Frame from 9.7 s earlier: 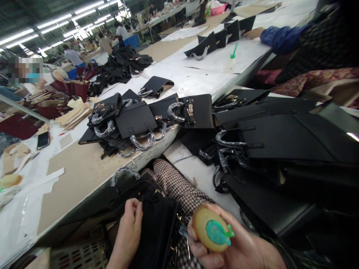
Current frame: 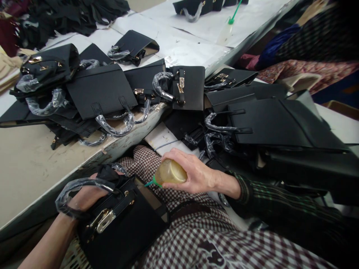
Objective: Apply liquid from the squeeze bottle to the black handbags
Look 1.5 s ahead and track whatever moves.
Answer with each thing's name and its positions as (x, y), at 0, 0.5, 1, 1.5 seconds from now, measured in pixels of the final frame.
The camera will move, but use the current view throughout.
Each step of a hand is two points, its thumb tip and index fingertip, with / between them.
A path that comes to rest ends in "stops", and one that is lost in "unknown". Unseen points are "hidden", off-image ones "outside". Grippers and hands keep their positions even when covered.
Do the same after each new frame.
squeeze bottle of amber liquid with green nozzle: (170, 173) (174, 183) (177, 165) (155, 164)
right hand: (163, 190)/(162, 163) (168, 199)/(163, 175) (170, 173)/(170, 153) (148, 174)/(150, 154)

